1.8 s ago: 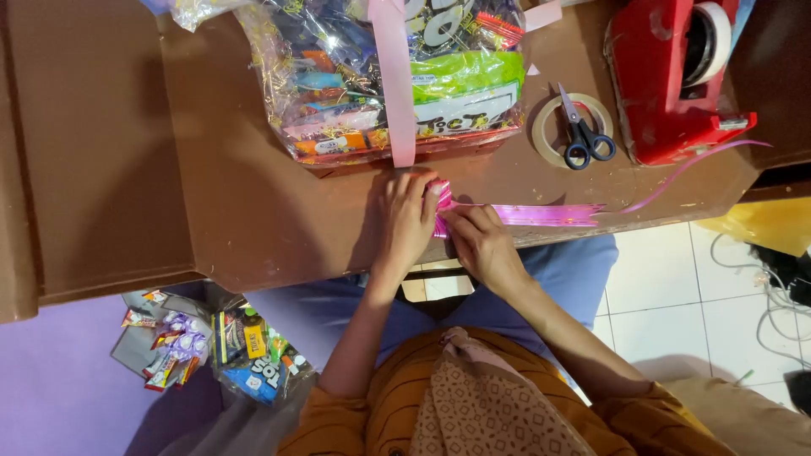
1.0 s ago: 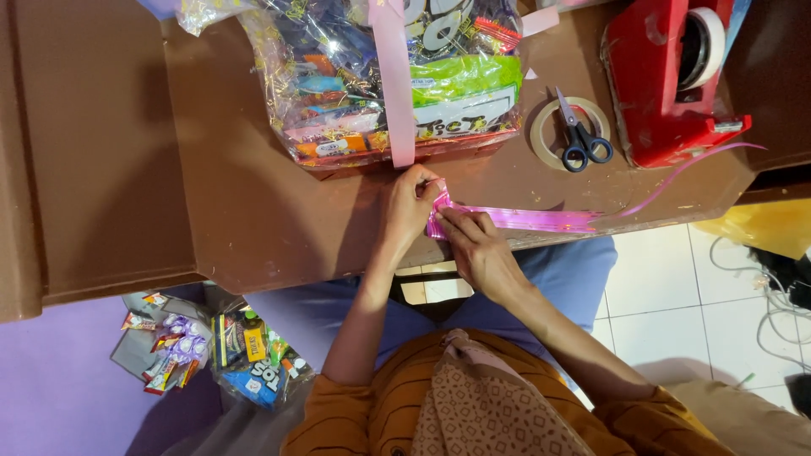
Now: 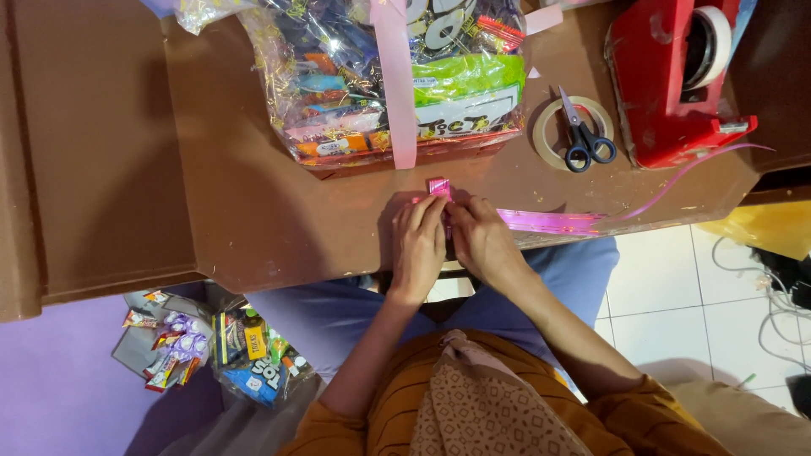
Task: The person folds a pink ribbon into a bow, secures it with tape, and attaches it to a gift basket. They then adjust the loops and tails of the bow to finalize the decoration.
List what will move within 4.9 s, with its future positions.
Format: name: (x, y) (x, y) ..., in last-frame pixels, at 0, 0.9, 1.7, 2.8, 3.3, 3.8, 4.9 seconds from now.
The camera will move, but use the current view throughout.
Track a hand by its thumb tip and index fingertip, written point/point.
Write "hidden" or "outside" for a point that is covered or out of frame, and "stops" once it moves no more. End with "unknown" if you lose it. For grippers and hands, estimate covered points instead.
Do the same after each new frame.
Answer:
pink ribbon bow: (442, 199) (435, 204) (433, 203) (448, 197) (444, 189) (443, 182) (447, 178)
left hand: (438, 220)/(446, 198) (443, 238)/(448, 219) (442, 237)/(448, 216) (442, 212)/(449, 196) (440, 212)/(446, 187) (433, 206)/(444, 173) (453, 224)/(454, 189)
right hand: (452, 224)/(442, 207) (456, 218)/(441, 196) (453, 212)/(442, 187) (454, 217)/(450, 203) (479, 177)/(470, 151) (464, 194)/(455, 179) (460, 223)/(456, 188)

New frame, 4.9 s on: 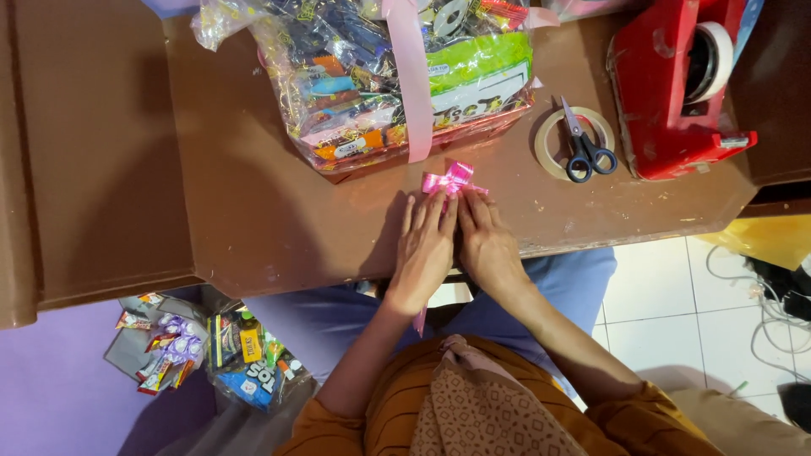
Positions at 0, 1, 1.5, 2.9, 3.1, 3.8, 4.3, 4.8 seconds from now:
right hand: (461, 230)/(457, 195) (464, 205)/(449, 172) (459, 198)/(452, 162) (451, 197)/(453, 163) (455, 192)/(457, 160) (453, 201)/(455, 164) (455, 194)/(463, 167) (453, 196)/(457, 164)

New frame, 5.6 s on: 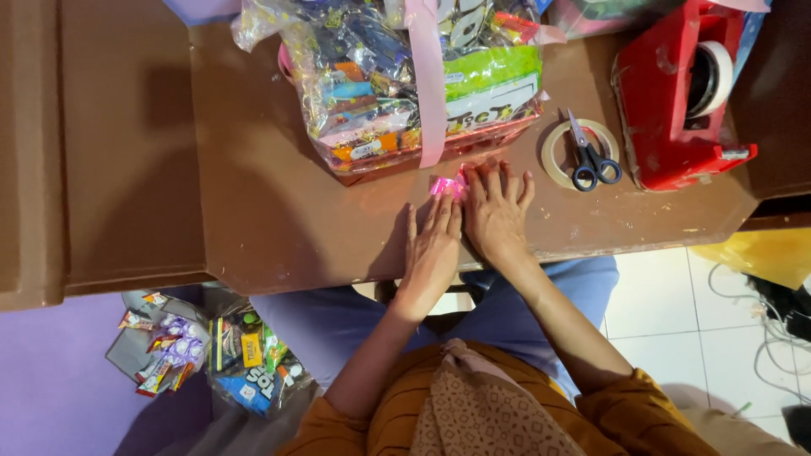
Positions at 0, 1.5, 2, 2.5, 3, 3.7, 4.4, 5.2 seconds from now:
left hand: (451, 237)/(457, 205) (456, 236)/(455, 203) (432, 188)/(432, 172) (437, 182)/(436, 182) (429, 180)/(434, 180) (444, 245)/(452, 204) (443, 236)/(450, 205) (445, 239)/(455, 197)
right hand: (463, 203)/(470, 172) (466, 207)/(459, 193) (466, 206)/(455, 190) (467, 205)/(455, 190) (467, 207)/(457, 192) (457, 215)/(456, 197) (479, 197)/(464, 183) (488, 214)/(461, 186)

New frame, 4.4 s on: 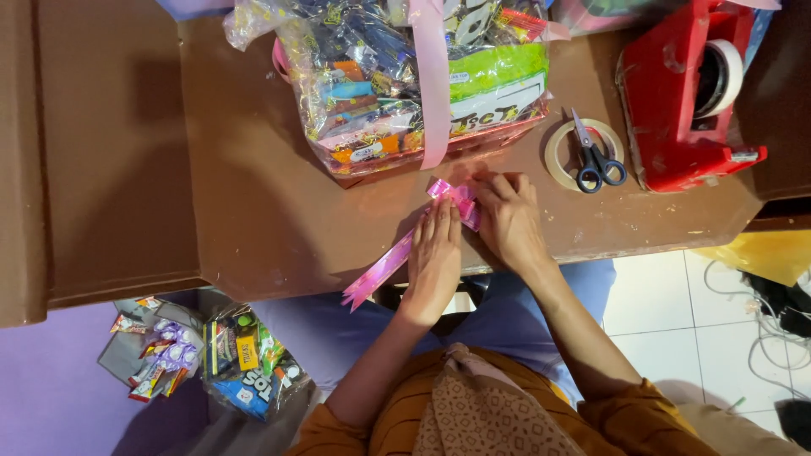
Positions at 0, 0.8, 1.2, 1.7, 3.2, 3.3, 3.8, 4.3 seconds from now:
left hand: (446, 240)/(454, 208) (448, 244)/(459, 200) (474, 244)/(460, 201) stops
right hand: (484, 201)/(468, 186) (493, 218)/(465, 189) (482, 217)/(466, 182) (482, 218)/(462, 186) (497, 218)/(462, 187) stops

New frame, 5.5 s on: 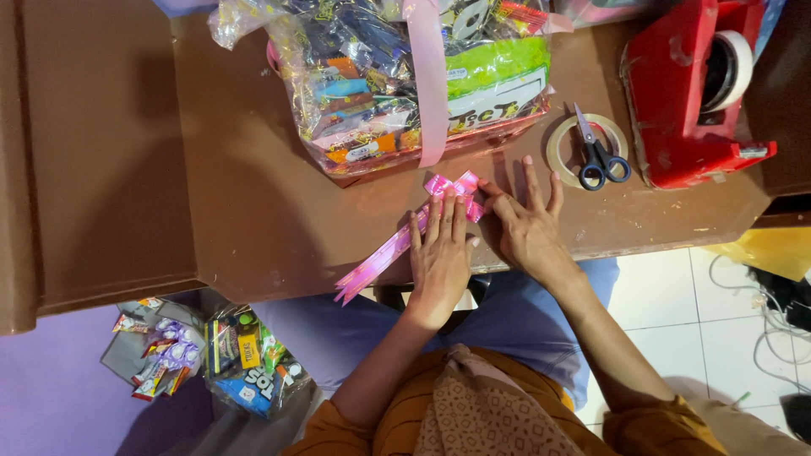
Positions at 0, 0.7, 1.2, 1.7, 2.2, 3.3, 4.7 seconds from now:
right hand: (510, 216)/(488, 210) (488, 213)/(471, 217) (492, 218)/(477, 222) (497, 214)/(480, 220) (515, 213)/(493, 204) (481, 237)/(472, 212) (493, 208)/(469, 177)

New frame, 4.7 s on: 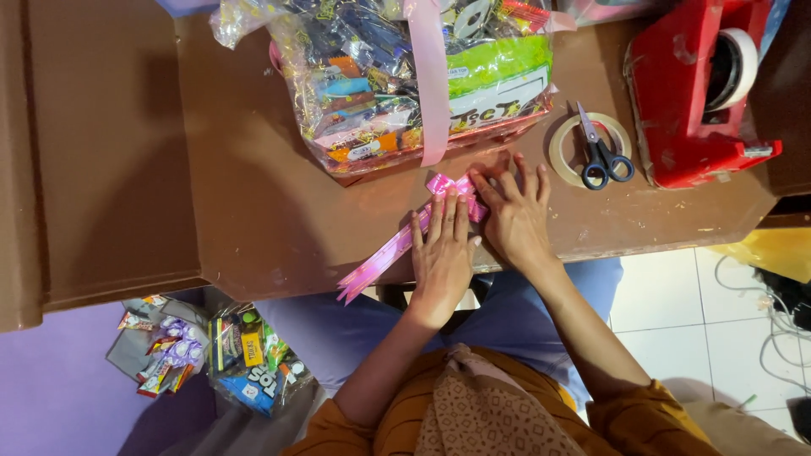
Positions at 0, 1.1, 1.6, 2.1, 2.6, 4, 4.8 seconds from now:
left hand: (478, 239)/(464, 198) (479, 239)/(464, 198) (475, 241)/(465, 199) (478, 240)/(464, 199) (466, 230)/(463, 201) (445, 191)/(438, 191) (443, 197)/(432, 190)
right hand: (495, 207)/(471, 176) (500, 201)/(471, 171) (494, 244)/(470, 222) (500, 243)/(473, 214) (504, 233)/(479, 217) (457, 220)/(461, 213) (458, 222)/(458, 211)

